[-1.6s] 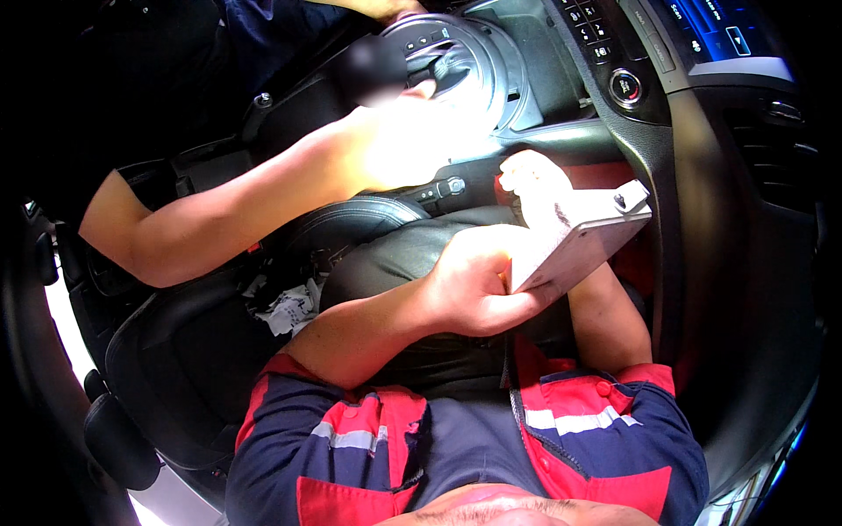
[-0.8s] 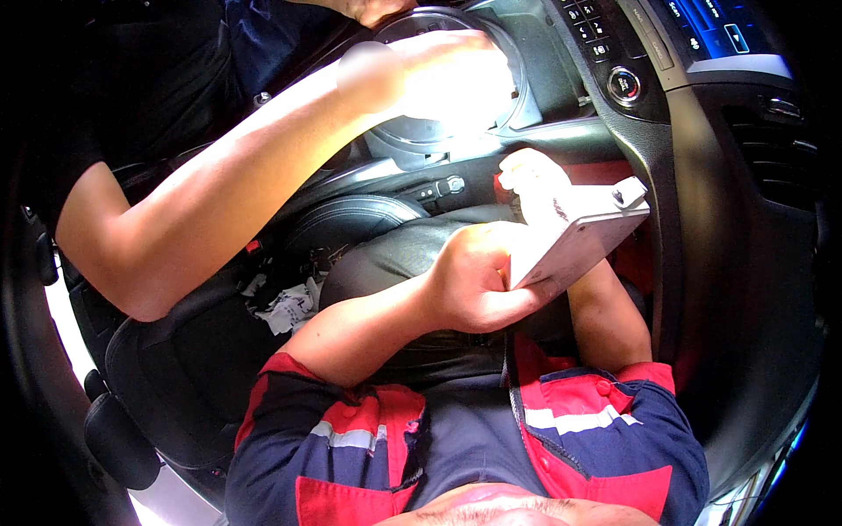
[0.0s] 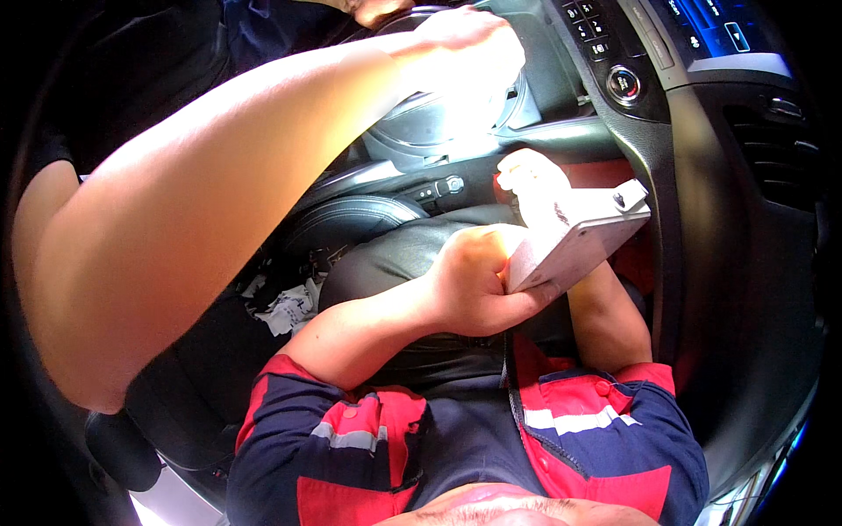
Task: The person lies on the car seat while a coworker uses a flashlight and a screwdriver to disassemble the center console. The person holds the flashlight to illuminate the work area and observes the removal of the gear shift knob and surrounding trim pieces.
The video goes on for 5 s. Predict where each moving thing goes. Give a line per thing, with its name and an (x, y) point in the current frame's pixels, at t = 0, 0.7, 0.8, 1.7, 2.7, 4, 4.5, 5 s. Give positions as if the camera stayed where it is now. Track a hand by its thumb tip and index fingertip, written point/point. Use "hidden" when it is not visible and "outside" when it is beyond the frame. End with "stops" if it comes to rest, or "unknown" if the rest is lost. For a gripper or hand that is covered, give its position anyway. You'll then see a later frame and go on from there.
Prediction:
white rectangular LED work light: (576, 241) (576, 240) (576, 240) (571, 242) (572, 244) (569, 250) (570, 251) (563, 262)
left hand: (545, 286)/(545, 278) (536, 290)/(539, 280) (538, 289)/(540, 279) (545, 286)/(536, 274) (541, 290)/(534, 276) (482, 86)/(493, 67) (536, 290)/(537, 277) (534, 289)/(552, 276)
right hand: (522, 179)/(512, 177) (525, 178)/(513, 173) (525, 178)/(513, 173) (514, 180)/(503, 172) (506, 174)/(501, 175) (513, 176)/(506, 169) (500, 172)/(494, 165) (512, 180)/(502, 173)

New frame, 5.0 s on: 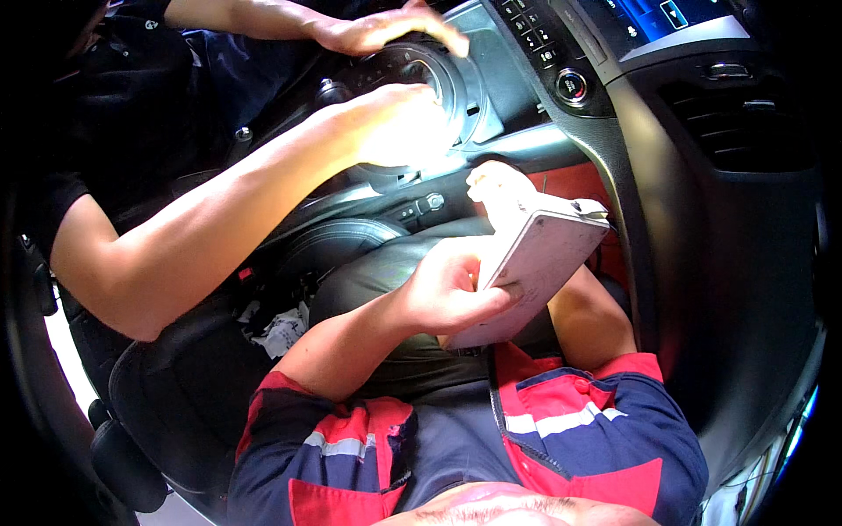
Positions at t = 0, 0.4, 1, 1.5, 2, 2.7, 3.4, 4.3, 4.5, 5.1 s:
white rectangular LED work light: (533, 267) (535, 268) (537, 270) (538, 269) (539, 270) (538, 268) (495, 269) (512, 258) (514, 254) (531, 292)
thin screwdriver: hidden hidden hidden hidden hidden hidden hidden (559, 257) (553, 251) (517, 213)
left hand: (507, 296)/(524, 281) (512, 298)/(522, 280) (514, 300)/(517, 283) (514, 302)/(516, 283) (514, 302)/(515, 283) (506, 297)/(521, 283) (473, 265)/(497, 245) (490, 275)/(506, 243) (503, 290)/(512, 252) (498, 326)/(519, 313)
right hand: (485, 194)/(475, 188) (483, 194)/(473, 187) (485, 198)/(476, 190) (481, 191)/(475, 188) (480, 195)/(477, 192) (482, 186)/(480, 196) (492, 227)/(486, 228) (580, 272)/(586, 264) (588, 264)/(594, 258) (536, 243)/(529, 231)

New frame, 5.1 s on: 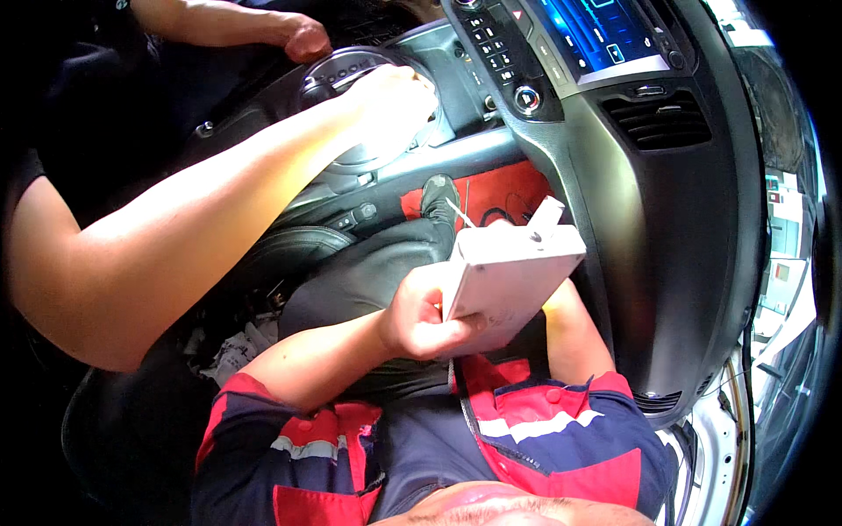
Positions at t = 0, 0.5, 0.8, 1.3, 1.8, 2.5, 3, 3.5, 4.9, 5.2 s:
white rectangular LED work light: (507, 287) (495, 275) (494, 283) (489, 279) (491, 281) (482, 289) (482, 273) stops
thin screwdriver: (464, 220) (456, 117) (458, 123) (456, 127) (475, 148) hidden hidden hidden hidden hidden
left hand: (478, 321)/(498, 307) (464, 306)/(483, 286) (458, 312)/(478, 291) (452, 313)/(478, 287) (456, 313)/(475, 292) (450, 324)/(468, 299) (457, 306)/(474, 273) (463, 300)/(478, 284) stops
right hand: (484, 247)/(475, 236) (457, 149)/(459, 131) (458, 157)/(461, 139) (458, 161)/(460, 141) (448, 181)/(450, 159) (455, 223)/(439, 217) (437, 186)/(440, 177) (434, 182)/(430, 170) (436, 195)/(431, 178) (434, 194)/(430, 176)

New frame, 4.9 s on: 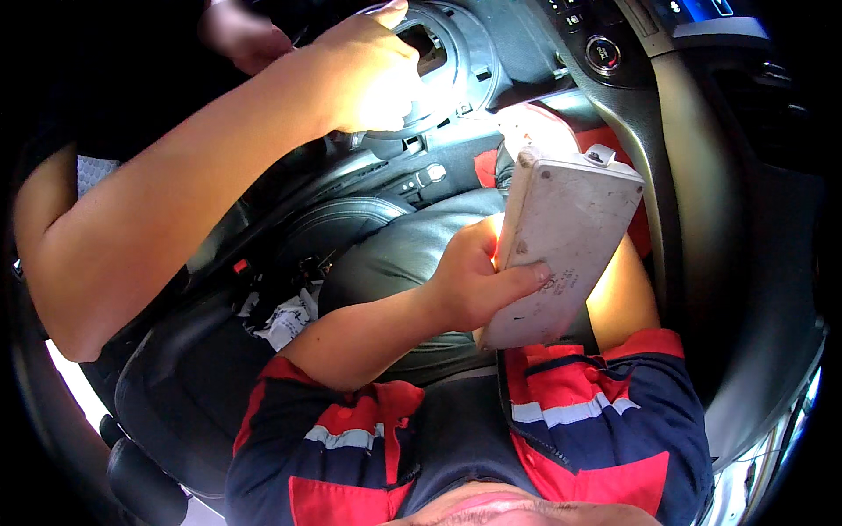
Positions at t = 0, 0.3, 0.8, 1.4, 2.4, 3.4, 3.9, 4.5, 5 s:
white rectangular LED work light: (559, 243) (560, 243) (558, 240) (557, 239) (474, 286) (363, 388) (380, 375) (383, 377) (443, 170)
left hand: (540, 280)/(554, 258) (542, 276)/(555, 255) (540, 269)/(552, 247) (539, 269)/(552, 246) (441, 324)/(447, 295) (216, 322)/(225, 311) (206, 269)/(203, 261) (212, 249)/(204, 246) (206, 250)/(201, 249)
right hand: (505, 148)/(499, 130) (503, 147)/(496, 127) (499, 142)/(492, 122) (497, 141)/(490, 120) (570, 208)/(472, 187) (367, 382)/(351, 359) (412, 295)/(413, 257) (420, 376)/(416, 335) (512, 145)/(513, 136)

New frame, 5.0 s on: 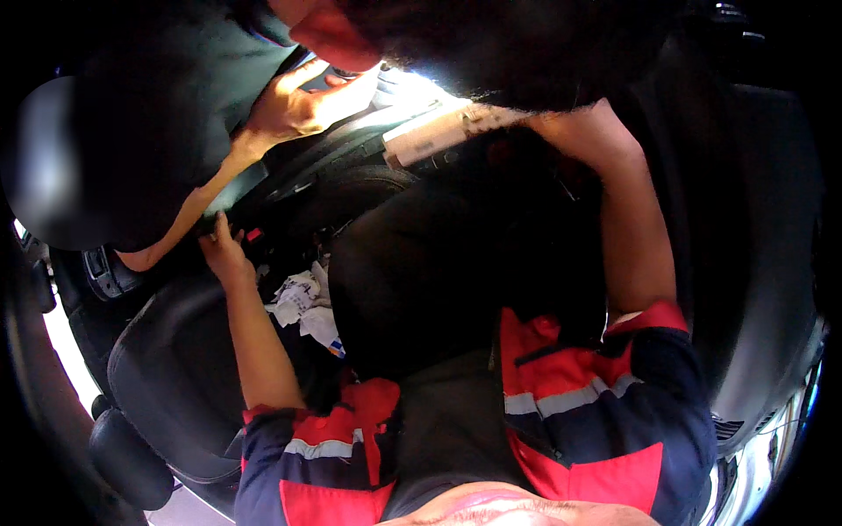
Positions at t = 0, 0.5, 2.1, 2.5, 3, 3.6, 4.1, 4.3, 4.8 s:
white rectangular LED work light: (463, 131) (446, 114) (467, 109) (468, 110) (462, 106) (446, 77) (469, 75) (468, 75) (475, 74)
left hand: (219, 213)/(214, 214) (217, 207)/(210, 210) (239, 200)/(224, 207) (255, 186)/(210, 189) (399, 139)/(349, 101) (456, 128)/(419, 107) (478, 158)/(443, 97) stops
right hand: (529, 115)/(529, 108) (497, 99)/(495, 75) (514, 108)/(524, 78) (512, 110)/(518, 78) (509, 109)/(514, 77) (493, 97)/(480, 94) (507, 70)/(474, 78) stops

